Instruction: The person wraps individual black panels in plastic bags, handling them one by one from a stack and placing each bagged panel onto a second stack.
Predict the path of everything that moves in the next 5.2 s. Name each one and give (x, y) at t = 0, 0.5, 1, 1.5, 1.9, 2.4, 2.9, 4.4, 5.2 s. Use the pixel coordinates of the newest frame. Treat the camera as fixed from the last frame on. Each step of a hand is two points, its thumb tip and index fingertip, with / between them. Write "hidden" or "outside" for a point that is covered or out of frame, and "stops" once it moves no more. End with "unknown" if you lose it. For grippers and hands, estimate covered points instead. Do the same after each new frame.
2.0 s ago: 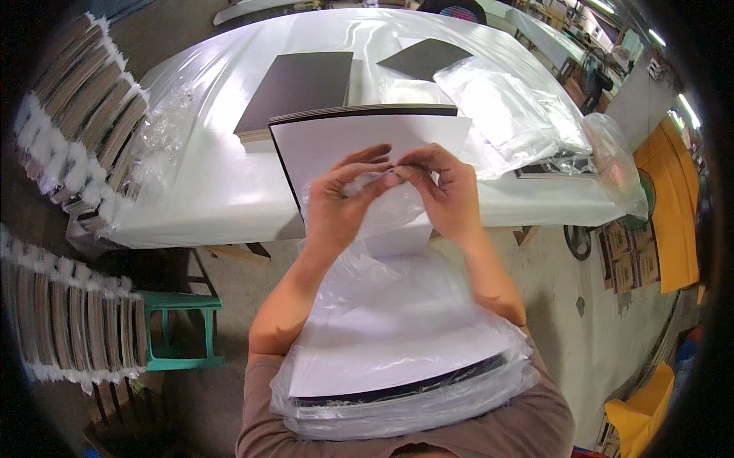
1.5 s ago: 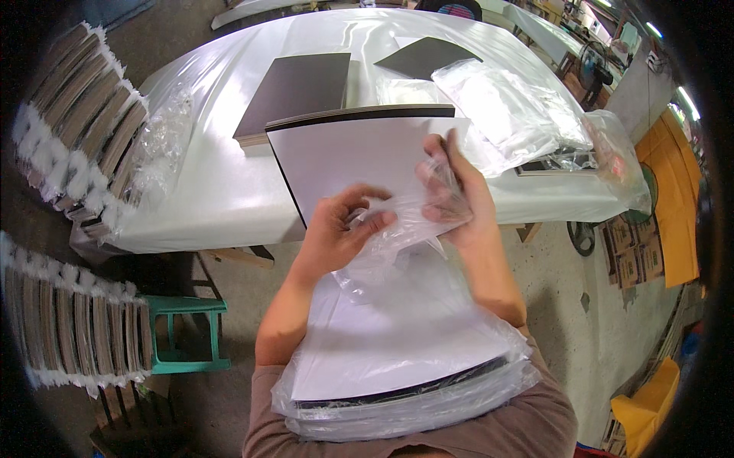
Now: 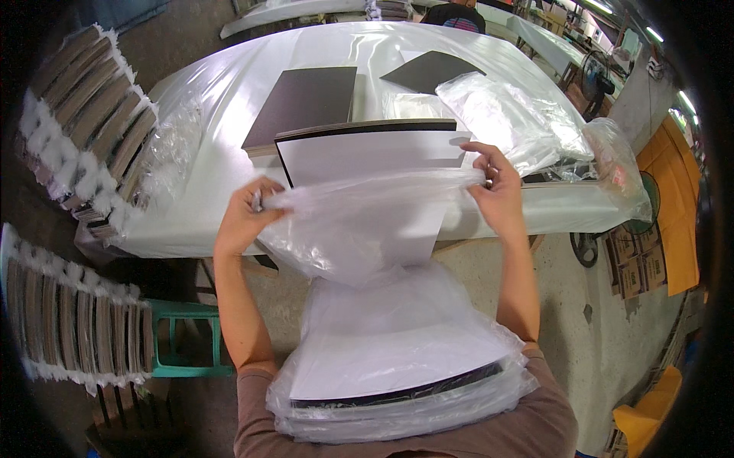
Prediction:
black panel with white sheet: (369, 177) (374, 248) (388, 338) stops
clear plastic bag: (373, 200) (381, 229) (394, 354) stops
clear plastic bag: (315, 252) (289, 271) (264, 262) (239, 252) (334, 212) (354, 224) (365, 236) (341, 264) (320, 250)
left hand: (280, 213)/(281, 183) (283, 219)/(293, 208) (316, 267)/(316, 264) (128, 244)/(161, 181) (324, 225)/(300, 155) (349, 201)/(337, 175) (359, 218)/(362, 223) (268, 186)/(290, 209) (200, 247)/(232, 184)
right hand: (472, 187)/(470, 143) (501, 224)/(489, 200) (432, 256)/(426, 250) (432, 243)/(427, 220) (343, 223)/(346, 193) (367, 212)/(386, 209) (370, 204)/(365, 185) (429, 317)/(386, 286) (441, 270)/(396, 230)

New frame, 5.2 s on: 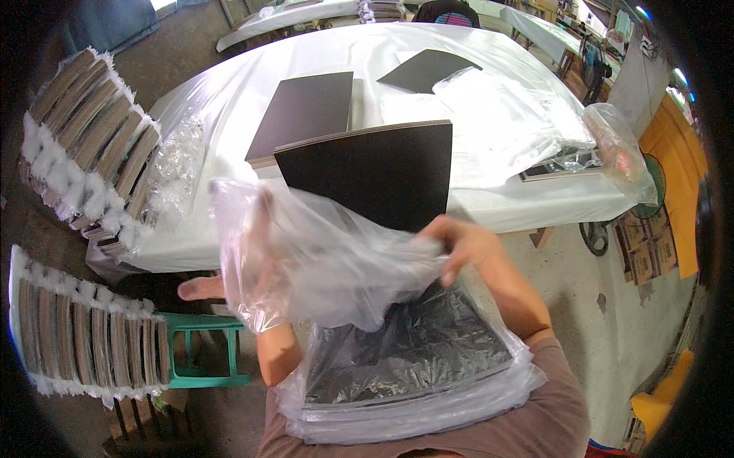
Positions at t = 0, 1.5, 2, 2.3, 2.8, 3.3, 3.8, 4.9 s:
black panel with white sheet: (369, 189) (380, 223) (389, 283) (388, 325) (394, 329) stops
clear plastic bag: (321, 258) (374, 215) (389, 276) (393, 333) (398, 338) stops
bunch of clear plastic bags: hidden (435, 137) (435, 137) (435, 137) (435, 137) (435, 137) (441, 139) (489, 74)
left hand: (207, 262)/(234, 200) (275, 231)/(271, 210) (325, 278)/(333, 265) (317, 283)/(322, 277) (313, 296)/(320, 274) unknown
right hand: (443, 270)/(398, 233) (475, 193)/(474, 164) (463, 251)/(449, 237) (433, 268)/(431, 262) (436, 211)/(429, 193) (421, 166)/(425, 155) (441, 149)/(439, 145) outside

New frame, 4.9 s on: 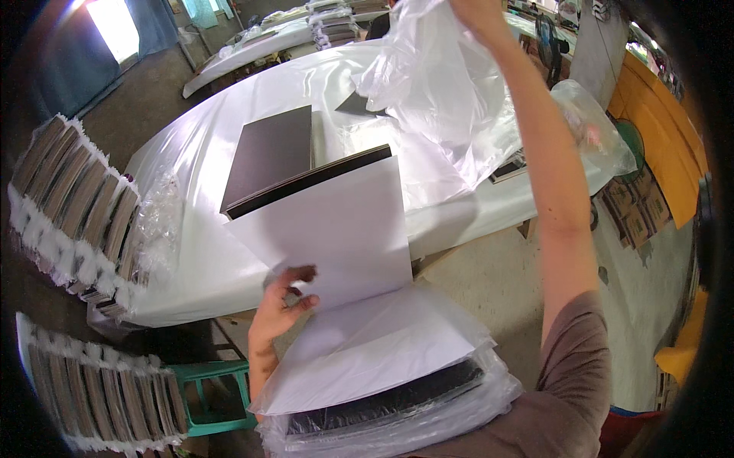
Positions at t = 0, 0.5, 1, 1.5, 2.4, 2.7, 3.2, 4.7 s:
bunch of clear plastic bags: (436, 86) (283, 235) (296, 281) (285, 317) (341, 266) (331, 264) (331, 272) (326, 285)
left hand: (318, 302)/(307, 266) (201, 273)/(205, 234) (293, 226)/(316, 236) (296, 241)/(314, 234) (353, 257)/(350, 232) (324, 248)/(320, 226) (327, 253)/(321, 230) (317, 245)/(321, 235)
right hand: outside (288, 208)/(212, 148) (302, 269)/(312, 268) (307, 296)/(313, 297) (352, 229)/(330, 205) (354, 213)/(358, 161) (350, 215)/(332, 178) (349, 211)/(343, 200)

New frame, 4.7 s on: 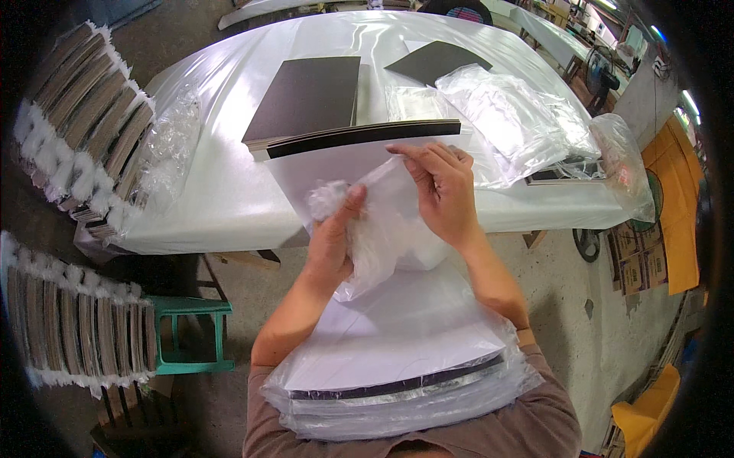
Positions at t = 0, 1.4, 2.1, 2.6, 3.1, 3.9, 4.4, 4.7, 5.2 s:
bunch of clear plastic bags: (361, 240) (353, 243) (299, 248) (235, 243) (365, 226) (359, 222) (371, 247) (244, 258) (239, 251)
clear plastic bag: (401, 206) (399, 214) (396, 215) (375, 231) (419, 228) (408, 230) (430, 239) (400, 248) (354, 277)
left hand: (362, 195)/(364, 186) (371, 206)/(373, 194) (232, 208)/(238, 198) (292, 186)/(281, 161) (408, 206)/(400, 191) (389, 195)/(394, 192) (403, 272)/(412, 236) (270, 312)/(307, 287) (312, 315)/(337, 286)
right hand: (406, 168)/(403, 155) (416, 171)/(411, 140) (471, 153)/(487, 122) (430, 203)/(429, 195) (430, 190)/(429, 178) (418, 187)/(442, 197) (460, 157)/(441, 165) (518, 165)/(494, 165) (462, 261)/(440, 236)

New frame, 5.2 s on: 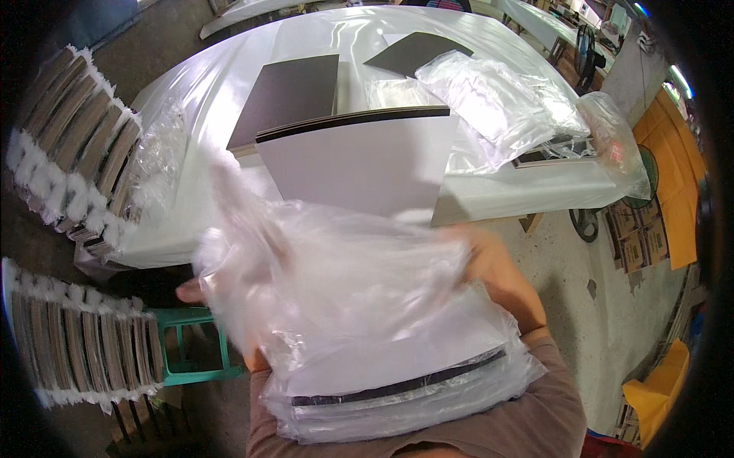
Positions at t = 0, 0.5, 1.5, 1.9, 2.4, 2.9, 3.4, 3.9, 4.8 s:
bunch of clear plastic bags: (224, 258) (259, 281) (259, 263) (299, 266) (296, 279) (299, 266) (293, 258) (295, 245) (319, 219)
black panel with white sheet: (360, 172) (360, 172) (358, 233) (387, 340) (393, 347) (384, 339) (390, 348) stops
clear plastic bag: (338, 275) (361, 245) (371, 212) (387, 340) (393, 352) (390, 349) (391, 358) stops
clear plastic bag: hidden hidden hidden hidden hidden hidden hidden (352, 243) (349, 266)
left hand: (299, 316)/(322, 285) (311, 315)/(330, 282) (278, 218)/(283, 210) (313, 274)/(315, 270) (319, 278)/(317, 279) (310, 270)/(311, 266) (240, 210)/(262, 169) (299, 214)/(312, 216) (349, 200)/(347, 196)
right hand: (446, 250)/(423, 227) (456, 286)/(428, 236) (486, 186)/(474, 158) (454, 240)/(447, 242) (438, 276)/(427, 258) (417, 252)/(418, 239) (330, 272)/(327, 215) (355, 185)/(366, 160) (375, 202)/(378, 214)

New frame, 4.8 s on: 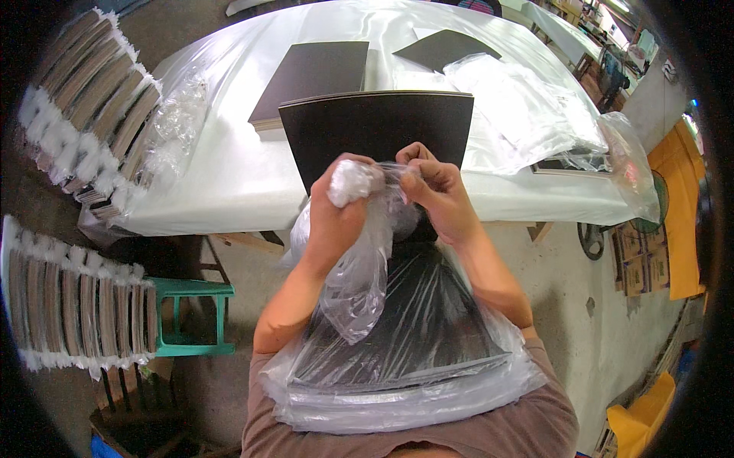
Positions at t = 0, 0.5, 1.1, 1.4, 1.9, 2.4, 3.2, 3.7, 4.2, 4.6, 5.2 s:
bunch of clear plastic bags: (344, 195) (313, 274) (226, 235) (294, 264) (326, 228) (295, 232) (310, 242) (250, 219) (314, 206) (315, 191) (353, 214)
black panel with white sheet: (378, 143) (378, 143) (378, 143) (378, 143) (378, 143) (386, 195) (391, 311) (393, 323) stops
clear plastic bag: (367, 246) (428, 236) (330, 270) (408, 209) (389, 156) (380, 174) (397, 319) (397, 332) stops
clear plastic bag: hidden hidden hidden hidden hidden hidden hidden hidden (380, 202) (374, 224) (399, 228)
left hand: (376, 179)/(374, 175) (332, 314)/(348, 278) (296, 273)/(303, 228) (283, 259)/(285, 209) (293, 170)/(277, 119) (276, 177)/(271, 156) (316, 252)/(314, 245) (210, 172)/(226, 133) (327, 182)/(333, 182) (359, 188)/(338, 170) (401, 231)/(389, 200)
right hand: (404, 182)/(404, 196) (498, 126)/(486, 125) (457, 239)/(444, 193) (479, 224)/(458, 168) (480, 158)/(478, 108) (494, 160)/(495, 137) (435, 244)/(437, 236) (389, 227)/(386, 199) (393, 159)/(401, 162) (416, 192)/(436, 186) (424, 169)/(435, 134)

